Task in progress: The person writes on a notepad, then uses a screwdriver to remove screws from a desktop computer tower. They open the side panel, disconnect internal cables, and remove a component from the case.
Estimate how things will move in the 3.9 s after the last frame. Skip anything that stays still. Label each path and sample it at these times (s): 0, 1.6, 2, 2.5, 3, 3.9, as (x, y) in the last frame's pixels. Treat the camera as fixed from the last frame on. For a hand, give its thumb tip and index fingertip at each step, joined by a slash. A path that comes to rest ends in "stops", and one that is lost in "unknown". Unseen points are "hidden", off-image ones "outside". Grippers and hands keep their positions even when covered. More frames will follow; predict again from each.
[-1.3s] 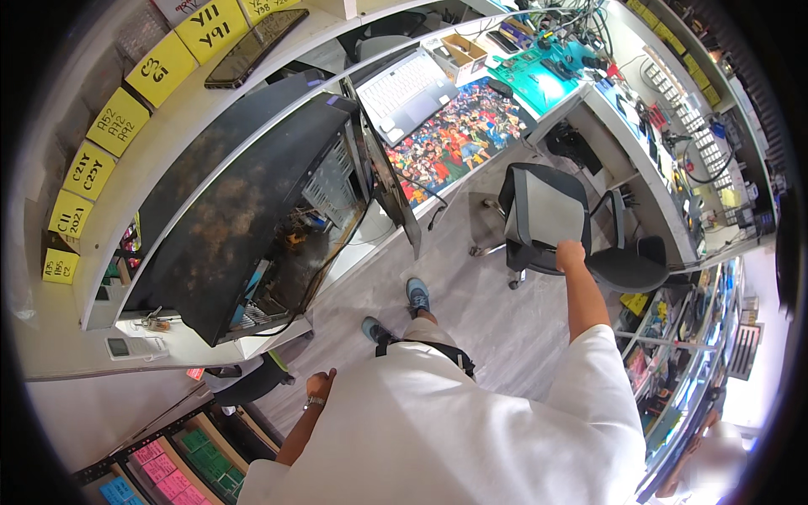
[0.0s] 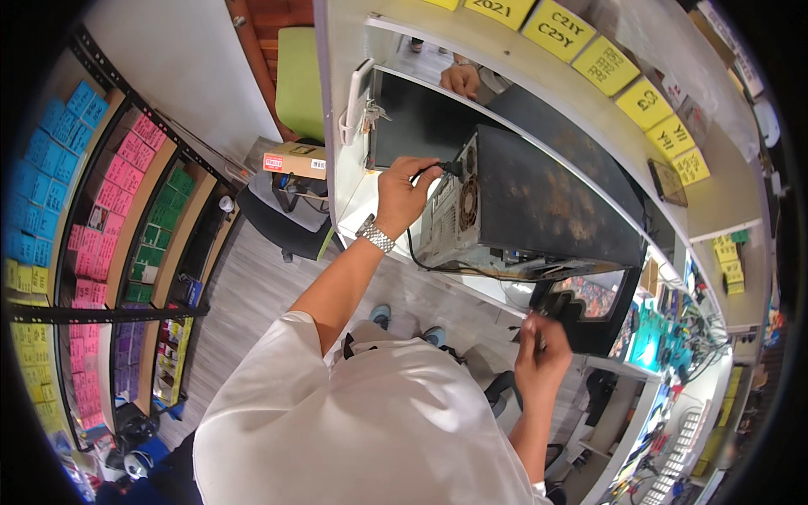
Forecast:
black office chair with grey seat: (500, 394) (500, 394) (500, 394) (500, 394) (511, 437) (502, 412)
small black-handled brush: (528, 330) (541, 174) (514, 193) (498, 383) hidden hidden
left hand: (439, 171)/(435, 161) (449, 173)/(443, 166) (410, 187)/(404, 166) (337, 313)/(328, 313) (330, 281)/(326, 276) (343, 345)/(335, 345)
right hand: (527, 329)/(530, 324) (527, 165)/(525, 158) (517, 189)/(519, 174) (491, 389)/(489, 391) (471, 419)/(468, 429) (500, 402)/(509, 403)

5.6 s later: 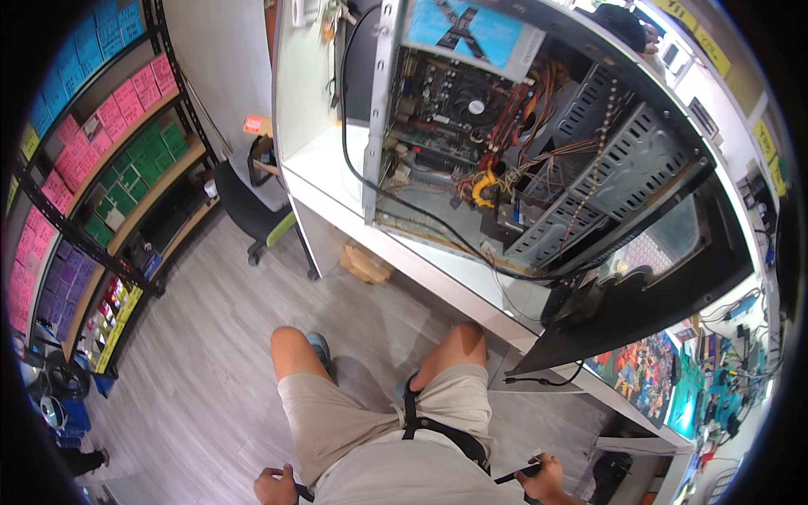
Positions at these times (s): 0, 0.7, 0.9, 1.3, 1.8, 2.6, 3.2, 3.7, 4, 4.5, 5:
left hand: (288, 466)/(281, 473) (289, 464)/(282, 471) (294, 469)/(283, 468) (353, 354)/(331, 318) (476, 215)/(465, 158) (472, 222)/(462, 185) (326, 365)/(299, 338) (311, 344)/(287, 330) (310, 341)/(287, 330) stops

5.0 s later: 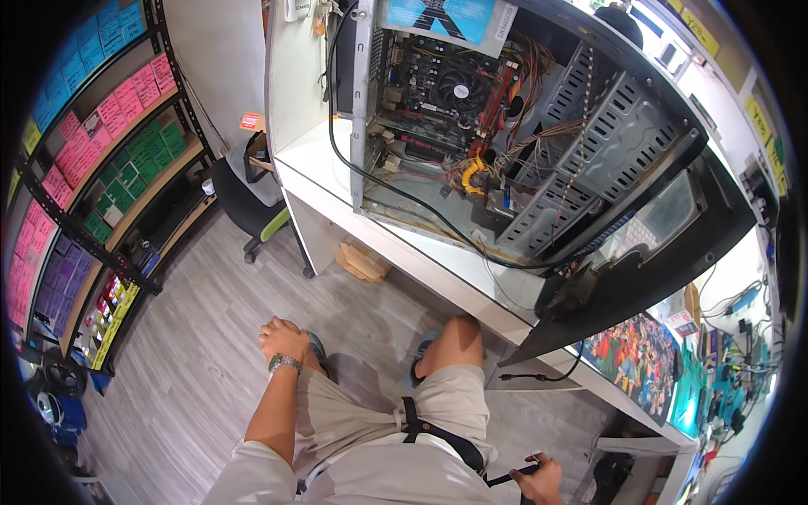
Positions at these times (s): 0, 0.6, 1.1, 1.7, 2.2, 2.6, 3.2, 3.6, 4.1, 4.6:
left hand: (304, 331)/(274, 323) (302, 332)/(273, 323) (303, 330)/(275, 322) (303, 329)/(276, 324) (301, 328)/(274, 321) (314, 310)/(307, 307) (502, 130)/(481, 131) (493, 122)/(480, 128) (495, 123)/(482, 128) (501, 126)/(499, 108)

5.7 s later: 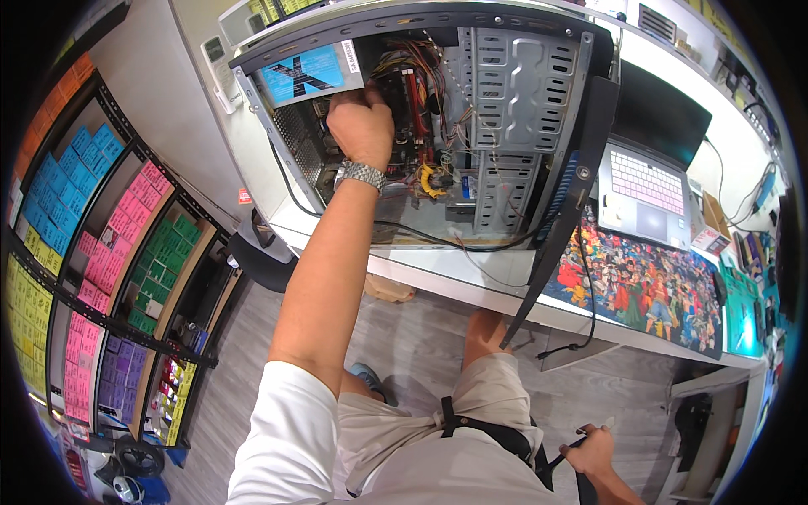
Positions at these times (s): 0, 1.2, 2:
left hand: (374, 81)/(364, 86) (414, 124)/(414, 132) (433, 134)/(415, 133)

